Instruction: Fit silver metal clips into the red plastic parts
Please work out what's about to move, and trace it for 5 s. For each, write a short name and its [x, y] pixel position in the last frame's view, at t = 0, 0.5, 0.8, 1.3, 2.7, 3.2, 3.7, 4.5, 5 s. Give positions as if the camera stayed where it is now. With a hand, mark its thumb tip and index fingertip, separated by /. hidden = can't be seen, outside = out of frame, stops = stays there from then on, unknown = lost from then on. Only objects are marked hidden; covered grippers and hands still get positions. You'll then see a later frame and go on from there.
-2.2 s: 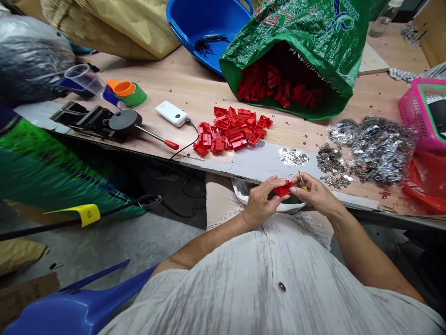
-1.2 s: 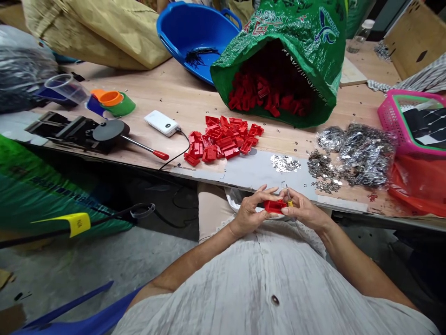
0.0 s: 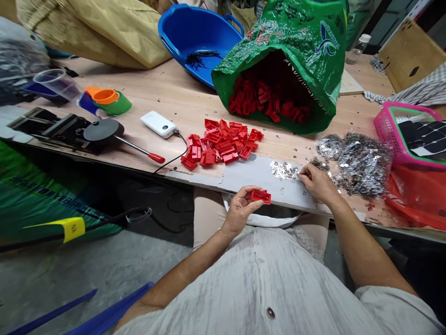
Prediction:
red plastic part: [261, 196] [262, 196] [263, 192] [268, 182] [261, 184] [261, 185] [261, 186] [261, 190] [266, 200]
small yellow-handled screwdriver: hidden hidden hidden [303, 182] [283, 190] [280, 194] [279, 193] [283, 200] hidden
left hand: [263, 202]/[260, 190] [265, 201]/[261, 190] [266, 198]/[262, 186] [269, 185]/[267, 167] [267, 192]/[267, 177] [266, 193]/[270, 182] [266, 193]/[270, 183] [266, 191]/[263, 186] [263, 190]/[263, 197]
right hand: [301, 176]/[300, 175] [304, 176]/[298, 175] [301, 179]/[298, 179] [288, 186]/[285, 184] [282, 192]/[274, 185] [276, 194]/[271, 192] [275, 193]/[270, 192] [279, 200]/[272, 187] [275, 205]/[267, 193]

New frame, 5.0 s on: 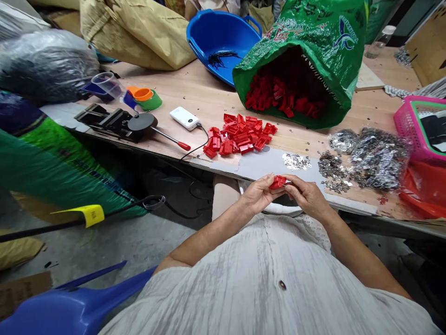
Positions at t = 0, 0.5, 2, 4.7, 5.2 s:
red plastic part: [278, 182] [271, 196] hidden hidden hidden
white woven sack: [277, 207] [277, 207] [274, 211] [259, 218] [258, 222]
left hand: [276, 174]/[275, 180] [271, 192]/[266, 192] [248, 203]/[254, 205] [248, 210]/[252, 209] [244, 212]/[249, 212]
right hand: [286, 187]/[279, 178] [297, 186]/[290, 183] [301, 219]/[296, 216] unknown

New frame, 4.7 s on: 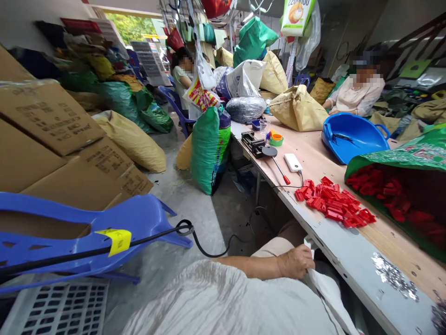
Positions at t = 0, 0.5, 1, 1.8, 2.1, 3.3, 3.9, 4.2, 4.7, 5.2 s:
red plastic part: hidden hidden hidden hidden hidden hidden hidden hidden [356, 240] [368, 267]
white woven sack: [328, 290] [329, 292] [340, 301] [359, 303] [361, 304] [351, 303] [378, 306] stops
left hand: [306, 269]/[311, 273] [302, 267]/[308, 272] [301, 268]/[309, 275] [303, 269]/[313, 280] [305, 270]/[313, 281] [346, 302]/[341, 293] [335, 215]/[334, 213] [335, 213]/[335, 212] [361, 240]/[349, 236] [371, 263]/[371, 267]

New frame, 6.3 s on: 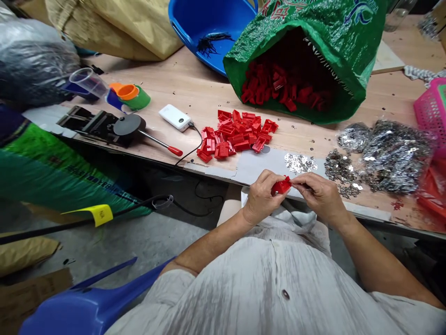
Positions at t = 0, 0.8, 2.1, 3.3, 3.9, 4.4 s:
red plastic part: [282, 186] [282, 191] [284, 198] [276, 176] [281, 178] [275, 177]
small yellow-handled screwdriver: [300, 186] [304, 182] [311, 197] [314, 174] [307, 181] [296, 186]
left hand: [289, 187]/[287, 181] [288, 193]/[288, 187] [288, 211]/[286, 195] [280, 183]/[277, 165] [286, 186]/[282, 167] [281, 187]/[280, 174]
right hand: [296, 185]/[289, 185] [301, 184]/[293, 181] [294, 199]/[292, 191] [294, 178]/[294, 176] [290, 181]/[292, 179] [293, 187]/[286, 179]

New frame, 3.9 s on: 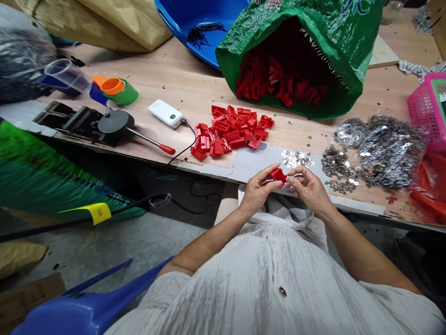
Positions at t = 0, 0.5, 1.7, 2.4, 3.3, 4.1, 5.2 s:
red plastic part: [278, 176] [272, 175] [273, 176] [276, 187] [279, 191] hidden hidden
small yellow-handled screwdriver: [305, 178] [294, 183] [285, 183] hidden hidden hidden hidden
left hand: [283, 184]/[279, 165] [278, 184]/[277, 171] [278, 183]/[281, 173] [272, 178]/[275, 182] [275, 183]/[275, 190] [283, 204]/[282, 201] [269, 165]/[258, 163]
right hand: [287, 179]/[289, 177] [290, 184]/[283, 177] [283, 182]/[278, 182] [286, 193]/[277, 180] [290, 190]/[279, 186] [339, 183]/[335, 181] [322, 184]/[319, 182]

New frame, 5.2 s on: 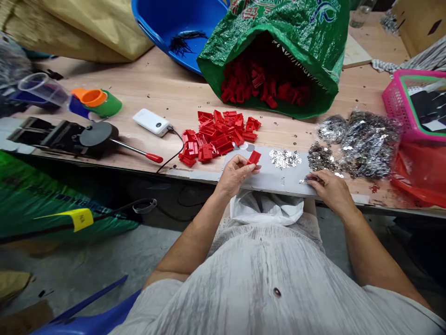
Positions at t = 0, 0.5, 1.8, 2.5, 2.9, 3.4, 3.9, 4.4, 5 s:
red plastic part: [254, 158] [258, 181] [264, 181] [266, 188] [269, 190] [271, 194] [268, 191] [260, 183] [261, 178]
small yellow-handled screwdriver: hidden [312, 179] [288, 187] [286, 189] [293, 185] [289, 188] [290, 191] [298, 179] [307, 166]
left hand: [255, 165]/[245, 165] [265, 187]/[264, 180] [272, 187]/[267, 175] [278, 195]/[272, 182] [280, 197]/[275, 185] [282, 201]/[277, 188] [274, 200]/[268, 188] [266, 187]/[260, 177] [265, 182]/[261, 164]
right hand: [309, 180]/[307, 178] [305, 180]/[305, 178] [283, 189]/[280, 188] [279, 189]/[273, 188] [279, 188]/[283, 187] [277, 189]/[280, 187] [278, 195]/[278, 190] [294, 165]/[296, 165] [293, 168]/[294, 167]

